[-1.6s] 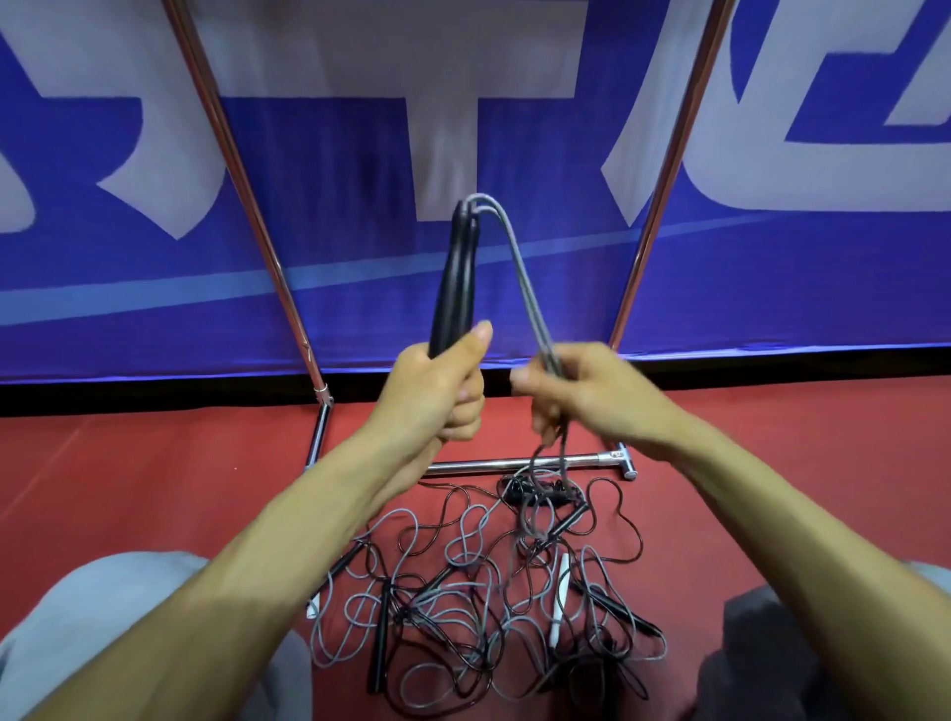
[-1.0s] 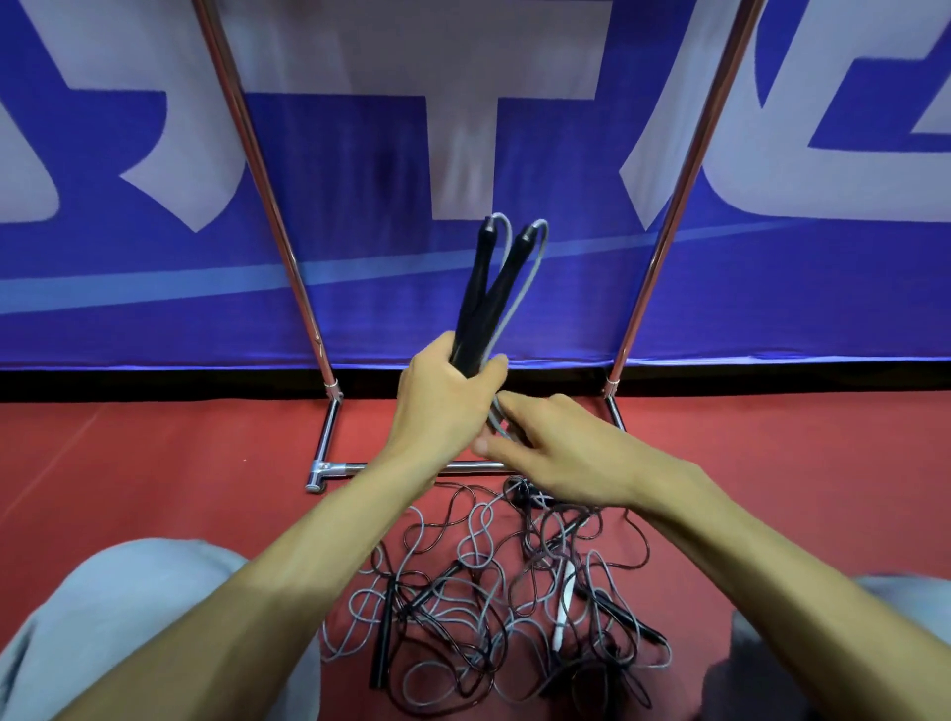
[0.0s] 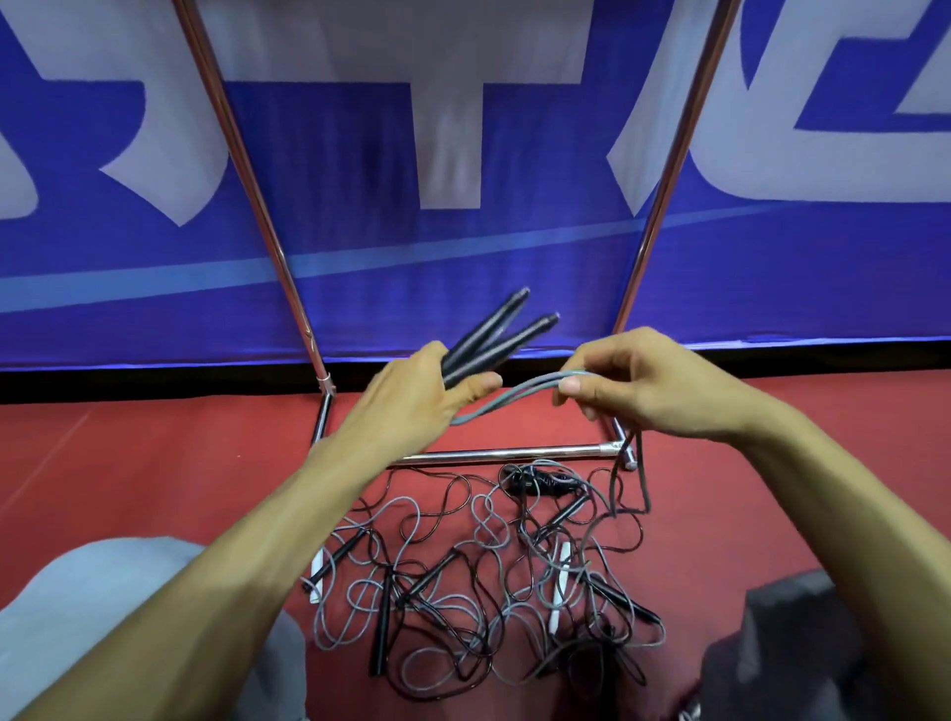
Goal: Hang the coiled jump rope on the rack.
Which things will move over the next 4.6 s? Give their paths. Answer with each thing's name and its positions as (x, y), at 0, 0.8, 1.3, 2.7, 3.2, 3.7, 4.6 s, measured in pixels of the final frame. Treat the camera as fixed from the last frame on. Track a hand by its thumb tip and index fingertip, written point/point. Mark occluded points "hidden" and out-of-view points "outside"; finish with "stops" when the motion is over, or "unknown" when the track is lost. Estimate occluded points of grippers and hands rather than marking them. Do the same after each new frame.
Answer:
gray jump rope with black handles: (473, 354) (558, 415) (467, 346) (518, 340) (474, 368) (538, 443) (464, 323)
left hand: (498, 365)/(447, 383) (567, 402)/(515, 449) (430, 320)/(434, 310) (508, 380)/(521, 313) (457, 395)/(450, 343) (555, 468)/(521, 414) (474, 338)/(469, 337)
right hand: (556, 384)/(565, 404) (575, 374)/(568, 385) (512, 500)/(547, 491) (529, 378)/(522, 412) (524, 454)/(541, 462) (540, 414)/(559, 390) (516, 454)/(531, 459)

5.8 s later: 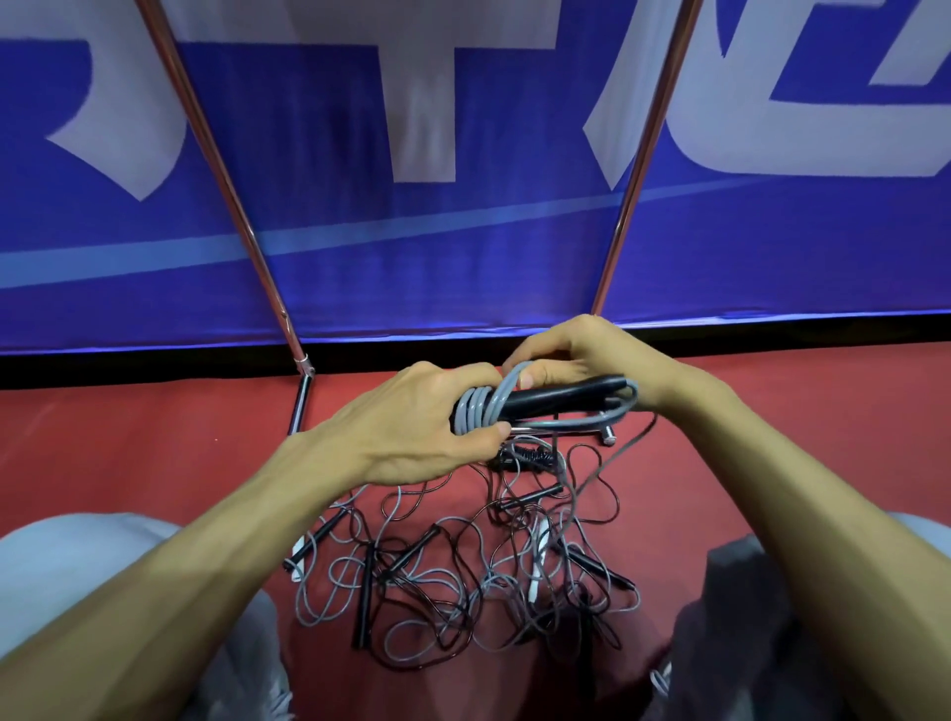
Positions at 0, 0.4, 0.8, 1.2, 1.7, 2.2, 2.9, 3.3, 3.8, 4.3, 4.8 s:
gray jump rope with black handles: (513, 403) (488, 318) (440, 324) (454, 391) (502, 447) (487, 341) (410, 325) (485, 404) (484, 350) (436, 300) (418, 320)
left hand: (510, 428)/(500, 411) (493, 340)/(496, 304) (452, 341)/(421, 314) (457, 404)/(450, 374) (515, 482)/(482, 430) (497, 362)/(495, 338) (420, 345)/(405, 310) (505, 431)/(491, 378) (508, 369)/(488, 364) (463, 300)/(456, 299) (437, 332)/(407, 304)
right hand: (511, 380)/(501, 378) (488, 374)/(494, 390) (502, 398)/(521, 400) (479, 392)/(484, 389) (499, 390)/(509, 377) (520, 366)/(515, 377) (500, 398)/(520, 405) (520, 322)/(515, 321) (537, 336)/(529, 346) (486, 358)/(513, 399) (487, 386)/(502, 398)

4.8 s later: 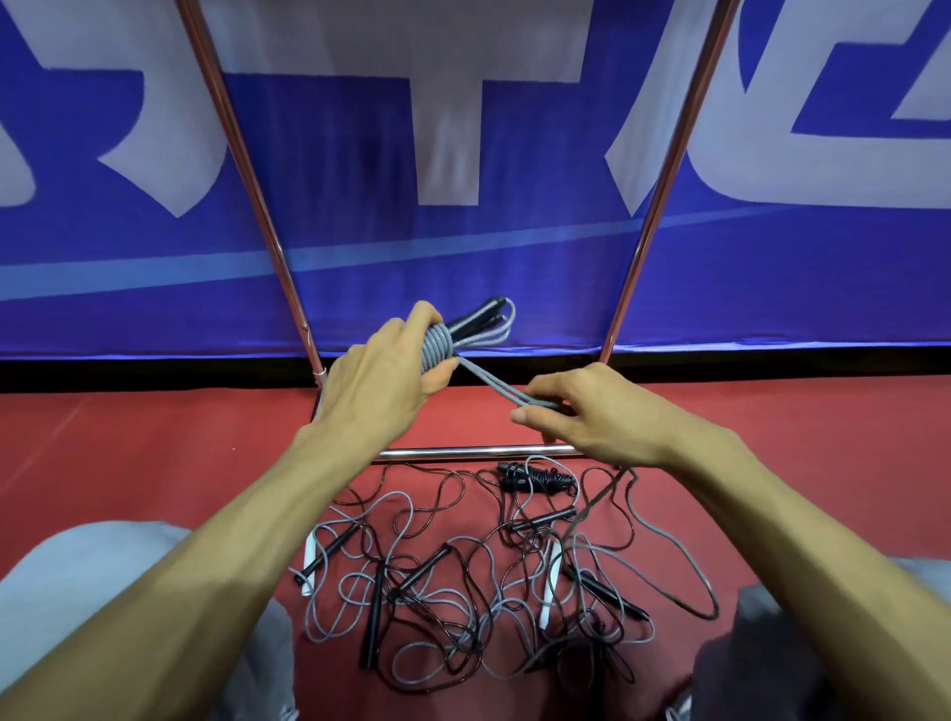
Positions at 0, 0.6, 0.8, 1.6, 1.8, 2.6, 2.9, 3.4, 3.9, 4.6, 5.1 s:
gray jump rope with black handles: (443, 342) (499, 430) (496, 444) (466, 400) (462, 379) (447, 340) (454, 356) (512, 457) (497, 394) (462, 359) (500, 430)
left hand: (460, 354)/(432, 326) (526, 448)/(484, 401) (506, 455)/(480, 419) (496, 433)/(473, 416) (489, 412)/(464, 402) (471, 326)/(473, 322) (483, 369)/(458, 352) (550, 485)/(526, 427) (523, 410)/(520, 400) (488, 361)/(483, 348) (538, 465)/(528, 398)
right hand: (509, 409)/(523, 421) (514, 401)/(529, 406) (542, 409)/(546, 399) (563, 342)/(560, 375) (553, 354)/(545, 375) (493, 402)/(546, 426) (512, 413)/(553, 421) (531, 381)/(532, 381) (545, 390)/(536, 411) (517, 415)/(551, 430) (524, 409)/(534, 401)

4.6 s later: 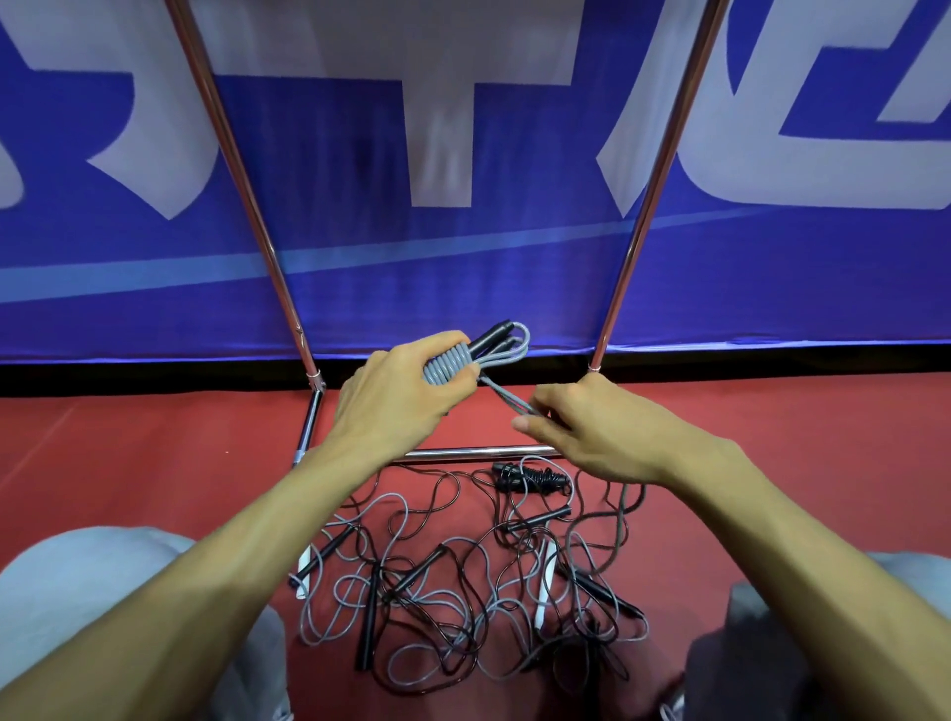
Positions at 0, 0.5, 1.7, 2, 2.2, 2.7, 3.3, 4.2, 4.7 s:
gray jump rope with black handles: (455, 360) (492, 430) (485, 383) (465, 370) (475, 403) (498, 431) (470, 373) (467, 408) (497, 451)
left hand: (480, 362)/(475, 349) (531, 465)/(520, 398) (513, 368)/(526, 341) (497, 368)/(493, 355) (507, 417)/(502, 374) (542, 449)/(535, 405) (507, 375)/(484, 360) (486, 411)/(478, 379) (535, 478)/(493, 441)
right hand: (510, 415)/(543, 430) (516, 409)/(526, 402) (503, 408)/(536, 430) (514, 411)/(542, 418) (510, 417)/(522, 414) (514, 405)/(528, 403) (500, 387)/(501, 414) (511, 428)/(532, 434) (513, 411)/(518, 404)

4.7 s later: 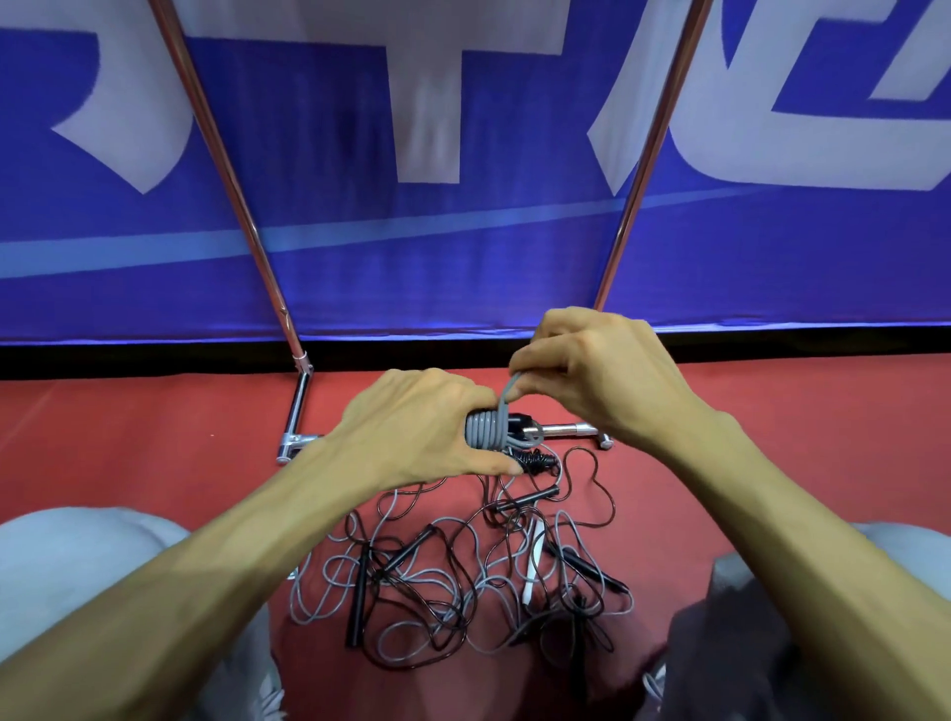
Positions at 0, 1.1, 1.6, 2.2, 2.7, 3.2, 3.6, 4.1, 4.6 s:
gray jump rope with black handles: (484, 428) (440, 355) (438, 388) (446, 392) (447, 387) (462, 403) (509, 370) (489, 355) (472, 369)
left hand: (523, 454)/(481, 419) (467, 321)/(479, 320) (466, 308)/(466, 352) (454, 303)/(476, 345) (456, 302)/(480, 338) (482, 322)/(488, 364) (510, 373)/(522, 328) (494, 360)/(494, 318) (494, 372)/(475, 338)
right hand: (500, 387)/(505, 380) (505, 349)/(502, 330) (486, 354)/(513, 294) (466, 357)/(487, 279) (494, 323)/(513, 302) (514, 344)/(527, 353) (528, 357)/(531, 366) (506, 351)/(511, 364) (498, 338)/(493, 348)

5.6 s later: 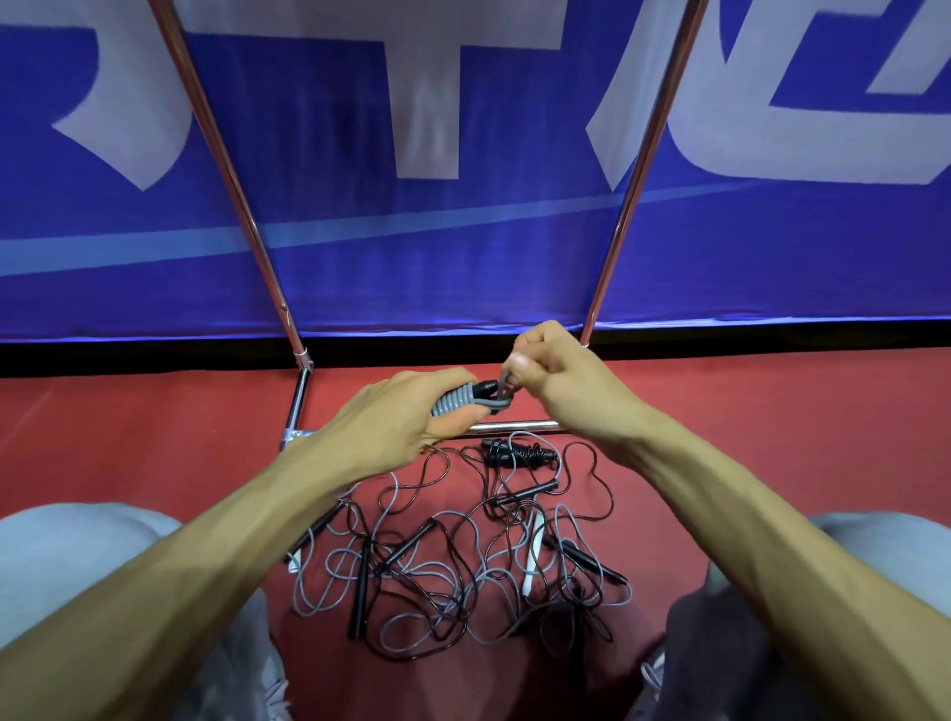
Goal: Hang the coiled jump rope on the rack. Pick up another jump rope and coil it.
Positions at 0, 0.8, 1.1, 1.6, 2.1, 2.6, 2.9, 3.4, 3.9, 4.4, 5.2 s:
gray jump rope with black handles: (461, 400) (431, 212) outside outside outside outside outside outside hidden hidden hidden
second jump rope with black handles: (576, 638) (576, 638) (576, 638) (576, 638) (576, 638) (576, 638) (576, 638) (576, 638) (576, 638) (576, 638) (583, 582)
left hand: (488, 406)/(476, 403) (415, 56)/(442, 28) outside outside outside outside outside (431, 127)/(440, 130) (499, 438)/(507, 447) (507, 556)/(512, 562) (515, 524)/(530, 532)
right hand: (506, 358)/(507, 390) outside outside unknown

